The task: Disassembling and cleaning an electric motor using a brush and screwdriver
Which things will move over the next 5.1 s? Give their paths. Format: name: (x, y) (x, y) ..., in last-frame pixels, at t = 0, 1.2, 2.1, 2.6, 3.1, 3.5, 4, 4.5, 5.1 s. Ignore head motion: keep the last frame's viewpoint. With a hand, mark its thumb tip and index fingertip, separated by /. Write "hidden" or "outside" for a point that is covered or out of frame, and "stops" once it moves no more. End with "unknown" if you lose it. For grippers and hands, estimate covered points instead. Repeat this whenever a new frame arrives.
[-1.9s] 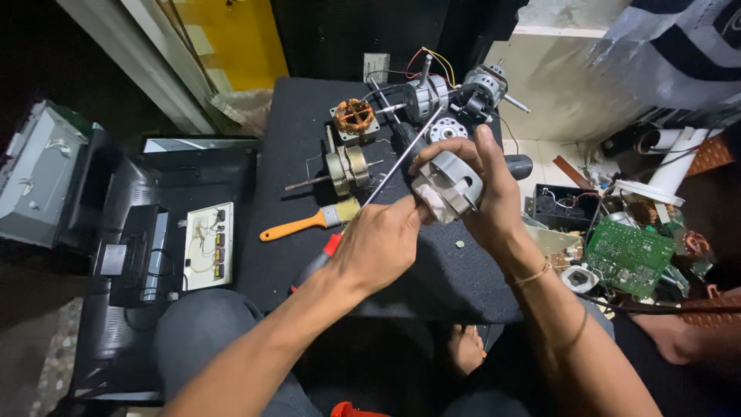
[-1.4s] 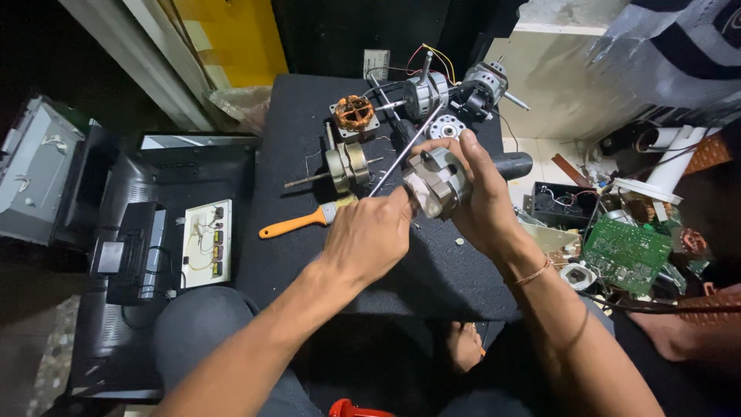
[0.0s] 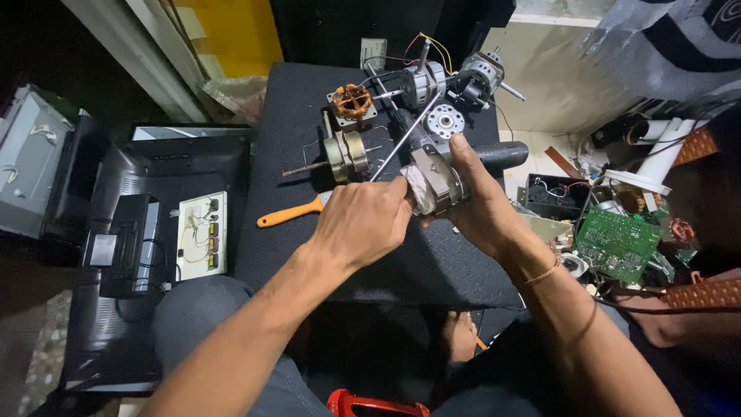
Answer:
silver motor end cover with rotor shaft: (452, 174) (472, 145) (480, 129) (483, 131) (483, 129) (475, 127) (467, 125) (464, 125) (466, 118)
motor stator with white-wrapped windings: (428, 182) (440, 181) (456, 163) (455, 169) (458, 169) (454, 165) (444, 160) (438, 159) (431, 149)
left hand: (393, 200)/(395, 204) (409, 196)/(404, 232) (438, 202)/(429, 188) (441, 199)/(439, 223) (445, 196)/(440, 228) (439, 191)/(436, 227) (427, 185)/(428, 221) (415, 181)/(418, 214) (408, 173)/(427, 185)
right hand: (464, 131)/(417, 165) (523, 161)/(440, 119) (540, 127)/(461, 112) (534, 127)/(462, 116) (535, 132)/(470, 107) (530, 122)/(451, 100) (516, 116)/(446, 100) (509, 117)/(448, 99) (517, 102)/(446, 92)

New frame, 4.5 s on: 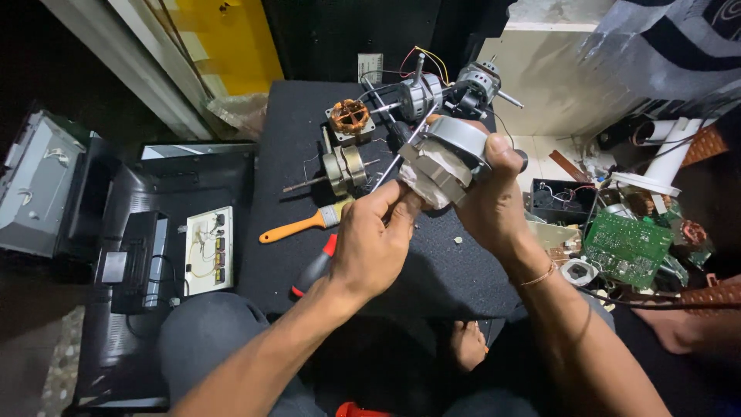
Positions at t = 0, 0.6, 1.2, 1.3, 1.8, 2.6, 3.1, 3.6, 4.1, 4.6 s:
silver motor end cover with rotor shaft: (459, 140) (461, 133) (445, 139) (439, 147) (434, 152) (443, 153) (464, 137) (458, 135) (444, 137) (423, 151)
motor stator with white-wrapped windings: (434, 174) (428, 163) (432, 168) (440, 177) (432, 188) (371, 174) (385, 182) (390, 186) (382, 183) (386, 177)
left hand: (413, 195)/(416, 228) (406, 188)/(425, 199) (425, 191)/(435, 211) (438, 205)/(447, 215) (422, 214)/(409, 143) (374, 180)/(355, 163) (395, 186)/(379, 175) (400, 186)/(384, 182) (397, 175)/(380, 180) (395, 175)/(373, 172)
right hand: (502, 132)/(442, 115) (510, 117)/(441, 108) (488, 127)/(422, 137) (477, 140)/(413, 156) (465, 140)/(416, 142) (488, 122)/(421, 141) (519, 113)/(449, 115) (510, 120)/(457, 114) (485, 128)/(450, 113) (416, 174)/(431, 121)

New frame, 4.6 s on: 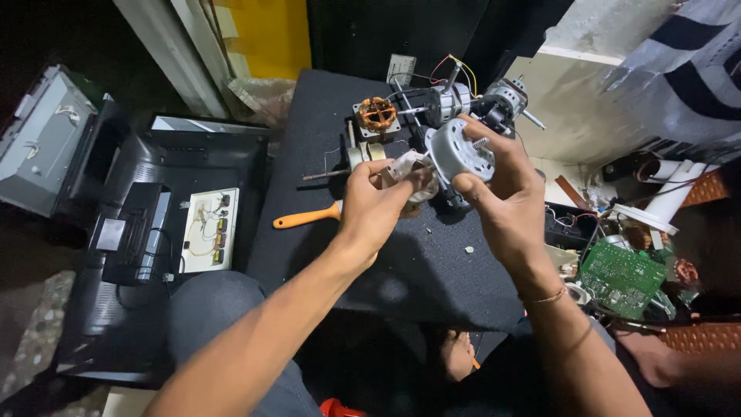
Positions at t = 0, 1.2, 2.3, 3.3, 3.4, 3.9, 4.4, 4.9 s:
silver motor end cover with rotor shaft: (460, 154) (458, 159) (448, 167) (470, 149) (467, 150) (431, 164) (421, 157) (419, 160)
motor stator with white-wrapped windings: (411, 176) (423, 204) (428, 193) (450, 169) (448, 170) (419, 185) (411, 185) (409, 183)
left hand: (422, 175)/(397, 169) (430, 195)/(412, 194) (412, 166)/(428, 174) (418, 163)/(414, 160) (441, 170)/(429, 166) (425, 161)/(421, 179) (387, 139)/(408, 160) (382, 138)/(405, 157)
right hand: (451, 176)/(471, 125) (462, 157)/(458, 142) (440, 186)/(435, 138) (437, 187)/(458, 149) (434, 188)/(458, 147) (439, 206)/(440, 133) (439, 175)/(437, 156) (439, 184)/(437, 153)

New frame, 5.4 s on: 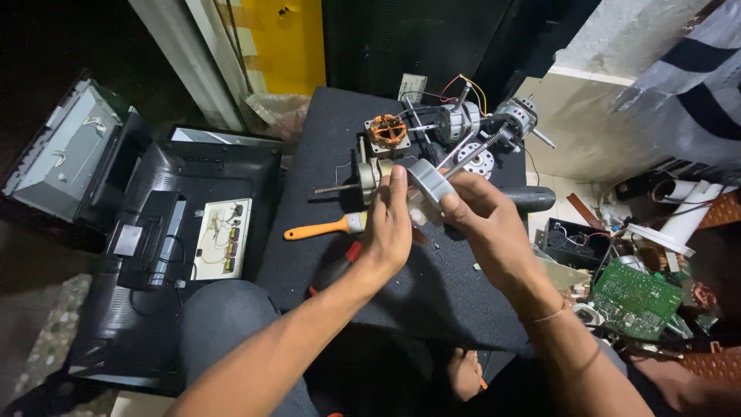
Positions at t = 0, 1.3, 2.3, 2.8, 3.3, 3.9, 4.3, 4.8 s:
silver motor end cover with rotor shaft: (431, 183) (436, 196) (432, 210) (427, 207) (421, 205) (425, 207) (422, 210) (422, 215)
motor stator with white-wrapped windings: (418, 205) (415, 208) (411, 221) (408, 219) (402, 216) (399, 218) (396, 228) (403, 242)
left hand: (402, 160)/(419, 184) (395, 169)/(423, 187) (404, 185)/(436, 208) (396, 185)/(428, 207) (396, 180)/(426, 197) (400, 171)/(438, 215) (402, 175)/(443, 201) (406, 180)/(446, 199)
right hand: (445, 195)/(442, 179) (434, 236)/(443, 168) (439, 258)/(431, 180) (429, 252)/(428, 181) (417, 250)/(426, 174) (413, 256)/(428, 173) (405, 267)/(419, 176) (401, 265)/(424, 177)

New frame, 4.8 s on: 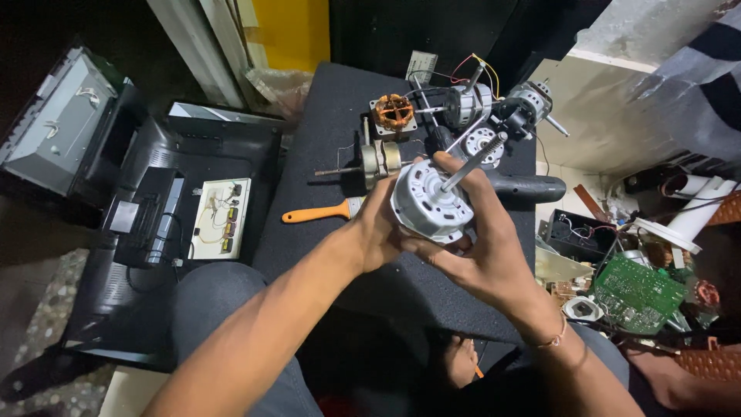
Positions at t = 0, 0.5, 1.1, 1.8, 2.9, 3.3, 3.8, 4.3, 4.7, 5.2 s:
silver motor end cover with rotor shaft: (433, 199) (447, 195) (447, 176) (445, 191) (450, 164) (450, 166) (448, 170) (456, 174) (457, 174) (489, 189)
motor stator with white-wrapped windings: (410, 227) (426, 222) (441, 207) (448, 217) (459, 193) (457, 195) (463, 200) (469, 200) (467, 201) (481, 219)
left hand: (417, 163)/(457, 183) (396, 144)/(452, 174) (426, 169)/(451, 162) (425, 170)/(465, 231) (459, 179)/(450, 180) (454, 185)/(446, 186) (465, 195)/(448, 178) (479, 221)/(461, 166) (470, 217)/(459, 165) (474, 228)/(485, 173)
right hand: (409, 251)/(438, 159) (420, 232)/(461, 154) (447, 244)/(489, 129) (447, 243)/(463, 169) (496, 172)/(459, 173) (484, 179)/(454, 168) (480, 186)/(456, 161) (494, 200)/(467, 149) (476, 208)/(473, 152) (483, 256)/(505, 170)

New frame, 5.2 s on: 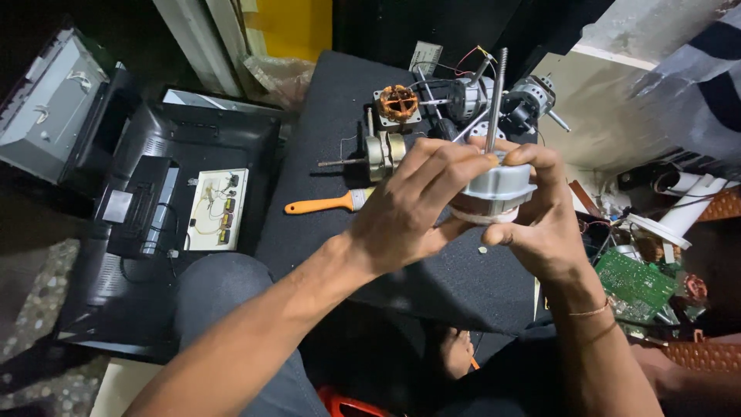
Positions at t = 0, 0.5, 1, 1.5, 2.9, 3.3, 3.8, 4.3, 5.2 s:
silver motor end cover with rotor shaft: (496, 178) (491, 170) (483, 167) (453, 124) (347, 111) (345, 107) (347, 102) stops
motor stator with white-wrapped windings: (486, 208) (489, 200) (487, 196) (472, 151) (345, 131) (343, 129) (345, 121) stops
left hand: (478, 218)/(492, 161) (491, 220)/(492, 148) (469, 229)/(486, 142) (466, 186)/(458, 120) (332, 128)/(344, 103) (328, 141)/(325, 80) (340, 145)/(321, 78) (454, 134)/(464, 142) (327, 174)/(339, 189)
right hand: (488, 246)/(512, 159) (490, 227)/(499, 136) (497, 218)/(491, 132) (512, 182)/(484, 137) (431, 203)/(436, 183) (426, 233)/(429, 213) (426, 241)/(429, 217) (485, 217)/(422, 215) (421, 255)/(421, 227)

